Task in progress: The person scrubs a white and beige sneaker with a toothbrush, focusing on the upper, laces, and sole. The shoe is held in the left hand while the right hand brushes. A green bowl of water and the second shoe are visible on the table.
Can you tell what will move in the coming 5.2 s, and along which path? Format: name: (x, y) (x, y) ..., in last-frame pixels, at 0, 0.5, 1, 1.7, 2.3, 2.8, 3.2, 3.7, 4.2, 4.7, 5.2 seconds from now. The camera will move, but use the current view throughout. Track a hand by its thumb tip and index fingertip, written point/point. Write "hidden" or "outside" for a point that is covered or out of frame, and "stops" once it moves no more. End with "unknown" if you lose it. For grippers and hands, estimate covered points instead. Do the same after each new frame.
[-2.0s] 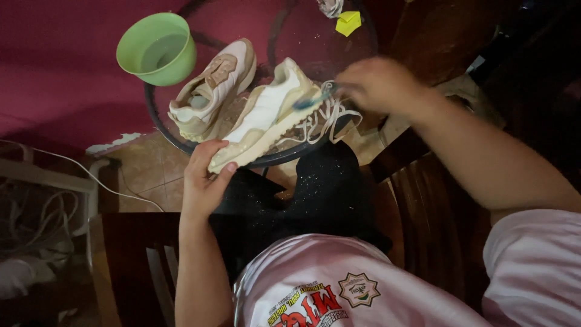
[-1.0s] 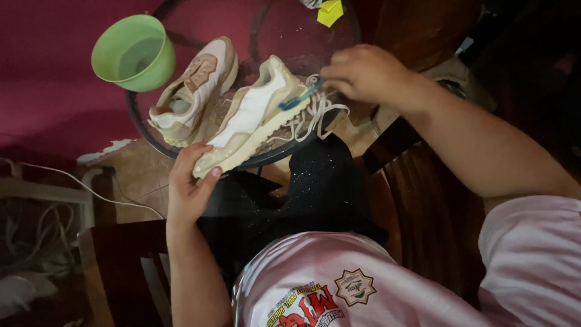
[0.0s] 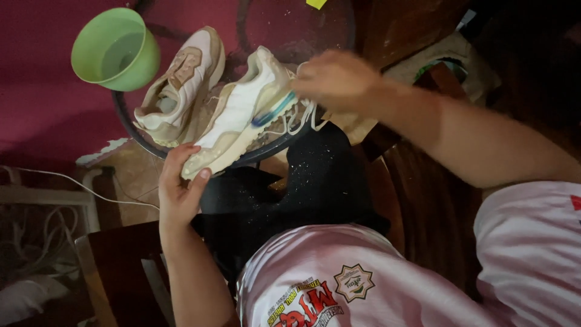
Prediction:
white and beige sneaker: (243, 111) (244, 111) (242, 107) (240, 111) (237, 113) (239, 124) (237, 123) (229, 113) (227, 111) (232, 113) (233, 115)
blue toothbrush: (282, 104) (303, 93) (323, 58) (308, 88) (317, 63) (302, 96) (297, 107) (291, 76) (299, 59) (295, 50) (294, 57)
left hand: (205, 169)/(198, 150) (201, 168)/(195, 148) (199, 163)/(193, 143) (202, 167)/(194, 147) (207, 168)/(199, 151) (221, 182)/(184, 152) (216, 177)/(171, 152) (193, 166)/(176, 150) (188, 163)/(171, 148) stops
right hand: (296, 89)/(295, 93) (319, 88)/(311, 79) (335, 56)/(330, 47) (323, 82)/(313, 76) (335, 57)/(331, 49) (316, 90)/(319, 82) (314, 100)/(313, 93) (314, 70)/(315, 70) (319, 59)/(316, 55) (311, 55)/(308, 55) (308, 62)/(322, 74)

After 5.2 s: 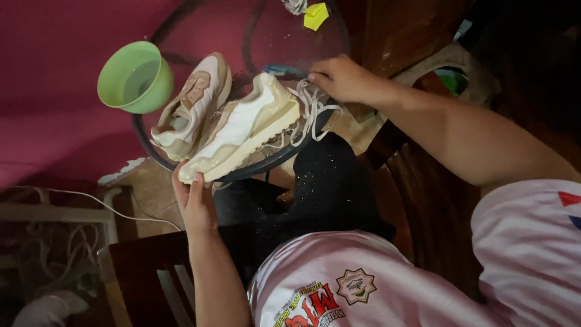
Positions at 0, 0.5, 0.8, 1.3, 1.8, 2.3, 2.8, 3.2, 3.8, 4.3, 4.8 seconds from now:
blue toothbrush: (296, 73) (307, 60) (307, 74) (312, 84) (325, 66) (272, 125) (272, 124) (315, 67) (312, 70) (304, 65) (305, 72)
right hand: (309, 76)/(323, 86) (321, 64)/(320, 68) (319, 74)/(316, 72) (320, 82)/(318, 77) (330, 63)/(330, 53) (279, 117)/(281, 107) (280, 118)/(286, 110) (324, 64)/(326, 57) (321, 67)/(324, 62) (316, 64)/(317, 65) (314, 72)/(318, 76)

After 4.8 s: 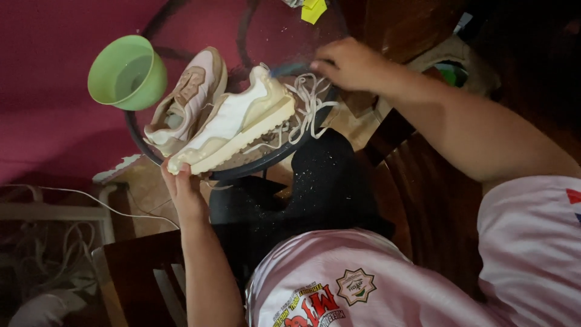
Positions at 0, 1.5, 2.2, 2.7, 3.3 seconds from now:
blue toothbrush: (303, 67) (313, 66) (309, 85) (281, 108) (275, 112)
right hand: (312, 67)/(317, 71) (318, 64)/(324, 63) (317, 82)/(320, 76) (294, 101)/(298, 91) (290, 107)/(299, 104)

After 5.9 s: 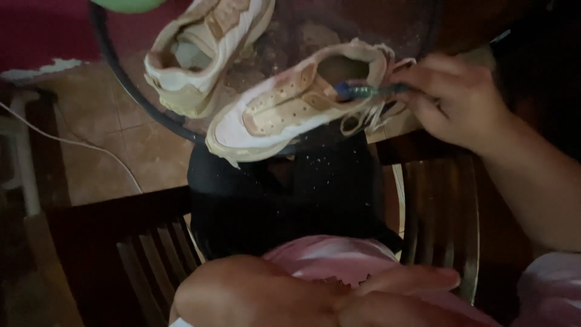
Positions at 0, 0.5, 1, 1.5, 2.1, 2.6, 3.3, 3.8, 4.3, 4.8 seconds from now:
white and beige sneaker: (295, 102) (295, 102) (305, 94) (300, 93) (299, 94) (293, 94) (285, 99) (297, 105) (297, 106) (303, 110)
blue toothbrush: (374, 90) (375, 90) (391, 82) (397, 57) (418, 42) (389, 75) (307, 108) (322, 114) (346, 98) (361, 71)
left hand: (514, 288)/(548, 304) (472, 254)/(458, 140) (316, 121)/(280, 75) (311, 110)/(275, 74) (306, 111)/(270, 76) (304, 112)/(268, 74) (270, 148)/(223, 98) (285, 150)/(231, 122) (290, 151)/(236, 127) (296, 156)/(245, 130)
right hand: (399, 90)/(389, 79) (401, 91)/(385, 81) (423, 79)/(407, 71) (422, 61)/(410, 49) (430, 50)/(419, 38) (416, 65)/(404, 55) (345, 107)/(333, 95) (366, 117)/(344, 106) (376, 109)/(366, 98) (395, 87)/(393, 79)

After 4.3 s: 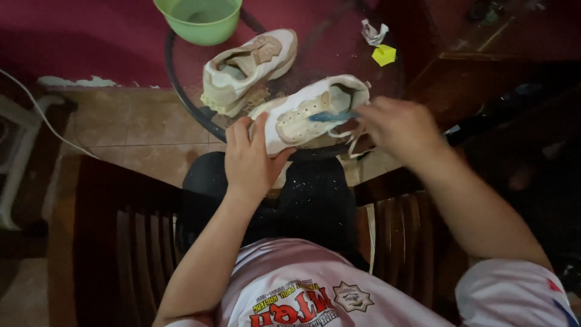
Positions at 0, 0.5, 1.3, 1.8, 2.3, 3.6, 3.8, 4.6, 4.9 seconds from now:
blue toothbrush: (341, 116) (353, 101) (336, 114) (351, 111) (316, 141) (353, 111) (356, 112) (366, 79) (356, 73)
left hand: (295, 148)/(265, 116) (301, 149)/(271, 118) (297, 147)/(275, 120) (297, 150)/(283, 124) (297, 149)/(282, 123) (296, 147)/(274, 119) (299, 151)/(277, 118) (317, 81)/(320, 71) (305, 66)/(302, 58)
right hand: (361, 127)/(355, 119) (374, 115)/(373, 109) (362, 128)/(352, 112) (366, 123)/(353, 111) (350, 134)/(332, 125) (340, 130)/(340, 119) (341, 134)/(341, 126) (345, 108)/(345, 94) (365, 97)/(354, 83)

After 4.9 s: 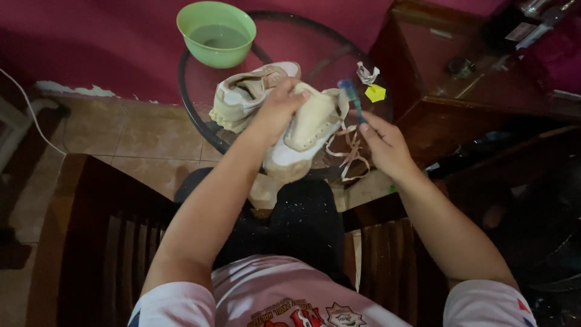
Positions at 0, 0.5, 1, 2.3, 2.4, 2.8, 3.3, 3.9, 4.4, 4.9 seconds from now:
blue toothbrush: (355, 104) (341, 130) (335, 127) (335, 135) (325, 146) (338, 128) (342, 124) (318, 149) (327, 142) (318, 153)
left hand: (310, 93)/(307, 87) (313, 112)/(316, 104) (308, 106)/(310, 106) (317, 105)/(315, 113) (316, 104)/(314, 112) (310, 105)/(312, 111) (299, 107)/(306, 105) (319, 111)/(314, 107) (323, 119)/(316, 118) (318, 118)/(311, 122)
right hand: (362, 125)/(352, 112) (364, 141)/(356, 132) (360, 142)/(349, 128) (353, 155)/(343, 136) (351, 158)/(343, 131) (366, 136)/(358, 122) (367, 142)/(358, 128) (350, 165)/(328, 147) (355, 165)/(339, 150) (353, 166)/(335, 151)

